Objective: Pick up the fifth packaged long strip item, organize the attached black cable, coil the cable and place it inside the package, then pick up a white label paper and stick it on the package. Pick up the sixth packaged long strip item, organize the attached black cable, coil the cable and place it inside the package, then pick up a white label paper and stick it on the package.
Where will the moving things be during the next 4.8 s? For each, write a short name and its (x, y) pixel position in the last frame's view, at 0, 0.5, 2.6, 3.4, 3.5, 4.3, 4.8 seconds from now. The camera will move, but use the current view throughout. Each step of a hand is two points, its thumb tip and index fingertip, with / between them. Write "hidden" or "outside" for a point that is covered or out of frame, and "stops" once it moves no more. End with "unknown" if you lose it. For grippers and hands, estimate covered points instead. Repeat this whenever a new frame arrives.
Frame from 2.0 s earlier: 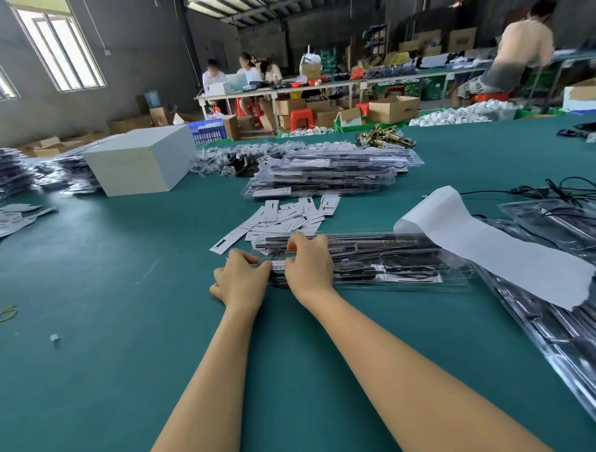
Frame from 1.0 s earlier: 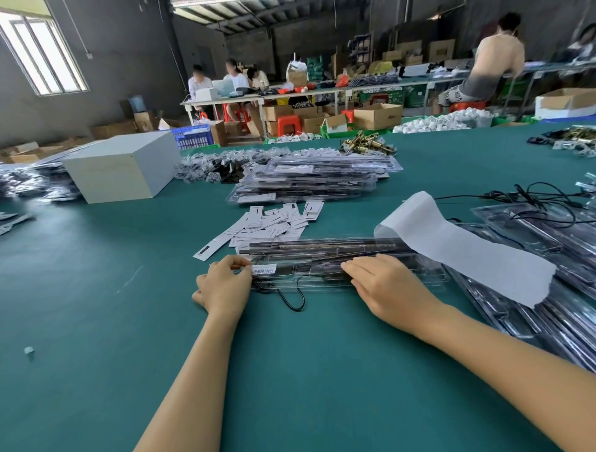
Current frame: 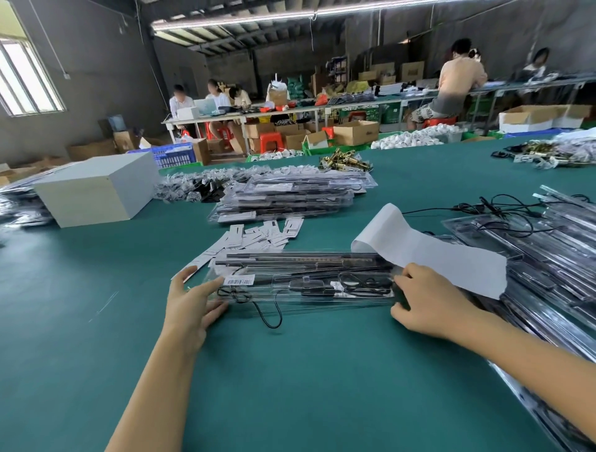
clear plastic package with long black item and barcode label: (305, 277) (293, 267) (378, 195) (384, 197) stops
curled white label backing strip: (428, 252) (428, 252) (428, 252) (428, 252) (384, 249) (338, 295) (338, 295)
clear plastic package with long black item: (531, 326) (531, 326) (531, 326) (531, 326) (531, 326) (508, 349) (507, 343)
black USB cable: hidden hidden hidden hidden hidden (411, 237) (449, 240)
left hand: (223, 280)/(204, 267) (199, 257)/(194, 254) (219, 251)/(243, 260) (222, 252)/(243, 263) (225, 253)/(245, 264) (271, 273)/(274, 265) (299, 297)/(299, 283)
right hand: (392, 301)/(401, 295) (431, 296)/(405, 284) (352, 225)/(367, 224) (387, 274)/(403, 251) (404, 272)/(407, 262) (418, 305)/(449, 274) (435, 276)/(431, 262)

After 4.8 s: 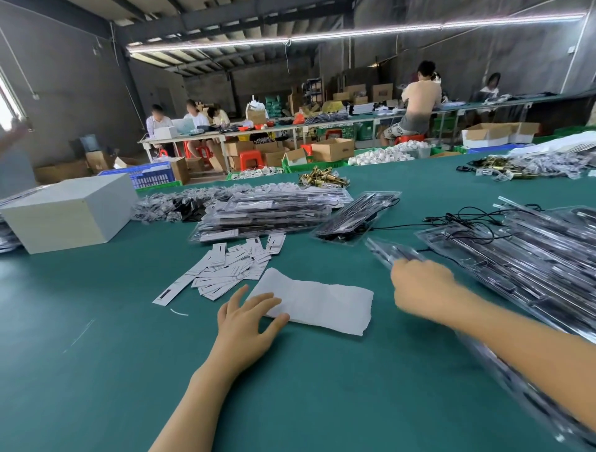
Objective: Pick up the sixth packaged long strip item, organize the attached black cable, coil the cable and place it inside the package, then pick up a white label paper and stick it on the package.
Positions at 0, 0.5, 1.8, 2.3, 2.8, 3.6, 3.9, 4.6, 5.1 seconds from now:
clear plastic package with long black item: (470, 340) (358, 333) (334, 259) (338, 257) (362, 262) (377, 263) (379, 261) (386, 258) (386, 258)
black USB cable: (421, 250) (391, 255) (202, 303) (228, 308) (245, 284) (303, 340) (305, 342) (330, 271) (360, 269)
left hand: (284, 312)/(283, 298) (313, 281)/(327, 290) (238, 273)/(244, 271) (269, 278)/(276, 273) (243, 268)/(270, 278) (284, 313)/(290, 305) (290, 325)/(298, 327) (276, 292)/(288, 277) (320, 280)/(312, 254)
right hand: (410, 285)/(406, 271) (321, 253)/(329, 256) (430, 245)/(423, 250) (348, 262)/(349, 270) (364, 269)/(373, 268) (381, 270)/(389, 271) (395, 270)/(423, 270) (329, 283)/(324, 288) (359, 254)/(342, 265)

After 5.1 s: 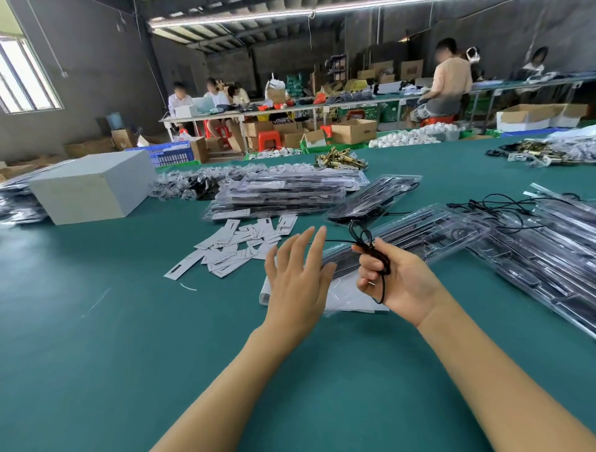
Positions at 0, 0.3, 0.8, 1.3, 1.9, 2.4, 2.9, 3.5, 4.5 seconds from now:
black USB cable: (371, 253) (354, 258) (334, 271) (330, 273) (342, 274) (341, 265) (345, 264) (357, 263) (367, 262)
left hand: (326, 262)/(320, 236) (313, 257)/(314, 268) (311, 252)/(310, 266) (311, 259)/(311, 270) (312, 247)/(323, 243) (328, 261)/(332, 259) (327, 266)/(336, 253) (335, 282)/(353, 268) (333, 271)/(344, 284)
right hand: (370, 237)/(351, 249) (355, 246)/(342, 259) (343, 272)/(341, 283) (345, 276)/(348, 283) (343, 274)/(333, 272) (341, 265)/(332, 259) (342, 262)/(330, 262) (348, 254)/(335, 268) (375, 247)/(368, 250)

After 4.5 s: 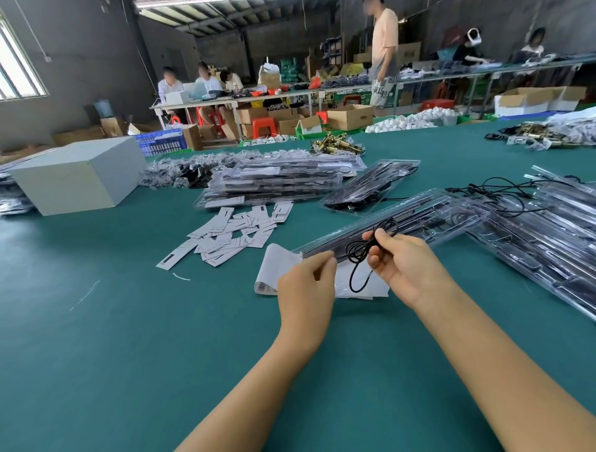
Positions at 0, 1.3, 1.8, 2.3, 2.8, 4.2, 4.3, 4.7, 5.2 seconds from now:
black USB cable: (365, 248) (347, 264) (359, 261) (405, 249) (376, 296) (398, 284) (399, 282) (398, 277) (401, 272)
left hand: (330, 258)/(342, 271) (336, 260)/(340, 252) (346, 263)/(361, 248) (369, 281)/(376, 280) (361, 300)/(360, 292) (353, 288)/(340, 273) (352, 297)/(338, 274) (357, 280)/(348, 283) (370, 284)/(341, 297)
right hand: (373, 232)/(365, 236) (344, 250)/(337, 258) (349, 244)/(347, 257) (404, 232)/(403, 246) (371, 276)/(369, 290) (392, 268)/(390, 275) (393, 267)/(393, 273) (397, 263)/(403, 271) (400, 262)/(401, 266)

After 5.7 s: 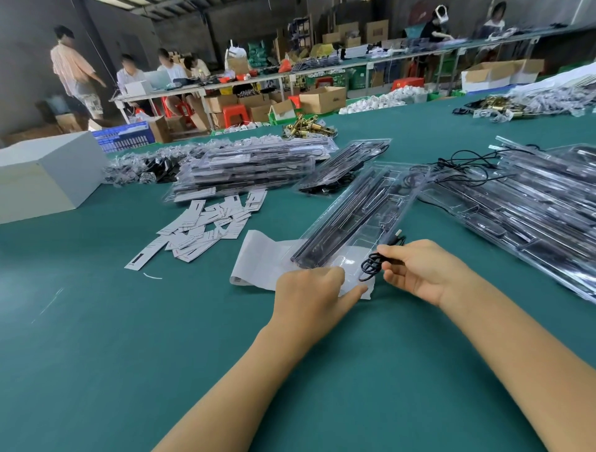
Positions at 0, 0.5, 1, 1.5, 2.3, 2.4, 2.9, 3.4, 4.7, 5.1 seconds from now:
clear plastic package with long black item: (361, 218) (363, 216) (365, 217) (360, 219) (359, 218) (359, 218) (357, 214) (362, 208) stops
black USB cable: (377, 261) (393, 241) (388, 250) (383, 255) (369, 265) (369, 265) (353, 256) (345, 251) stops
white label paper with black mark: hidden hidden hidden hidden hidden hidden hidden hidden (198, 194) (364, 245)
left hand: (360, 291)/(327, 296) (362, 264)/(343, 276) (347, 262)/(337, 272) (347, 263)/(338, 274) (354, 261)/(341, 269) (354, 261)/(342, 270) (347, 271)/(335, 264) (180, 251)/(184, 250) (172, 180)/(183, 187) (342, 251)/(342, 251)
right hand: (372, 251)/(377, 255) (396, 237)/(399, 238) (386, 241)/(388, 246) (376, 245)/(391, 252) (380, 249)/(373, 248) (373, 255)/(368, 252) (368, 256)/(355, 250) (358, 257)/(349, 243) (357, 257)/(349, 240) (359, 260)/(360, 260)

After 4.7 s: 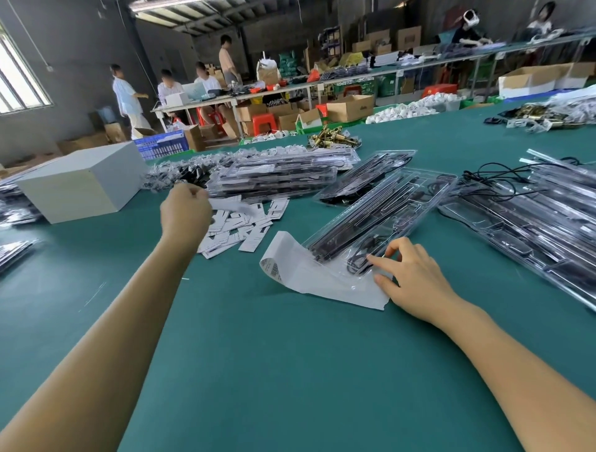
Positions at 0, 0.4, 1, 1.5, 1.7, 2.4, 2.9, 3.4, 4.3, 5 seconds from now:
white label paper with black mark: (223, 203) (378, 258) (391, 265) (385, 274) (386, 274) (391, 261) (381, 263) (374, 256) (370, 257) (368, 254)
left hand: (201, 191)/(210, 197) (357, 262)/(356, 263) (351, 310)/(363, 304) (349, 293)/(359, 284) (351, 295)/(359, 284) (367, 283)/(353, 265) (383, 295)/(361, 251) (384, 296)/(360, 267) (384, 296)/(355, 249) (385, 296)/(358, 254)
right hand: (373, 270)/(365, 252) (374, 272)/(376, 272) (378, 275)/(362, 251) (377, 272)/(361, 246) (378, 272)/(359, 250) (396, 254)/(401, 254) (381, 263)/(383, 261) (379, 255)/(386, 253) (372, 257)/(371, 250) (373, 256)/(373, 248)

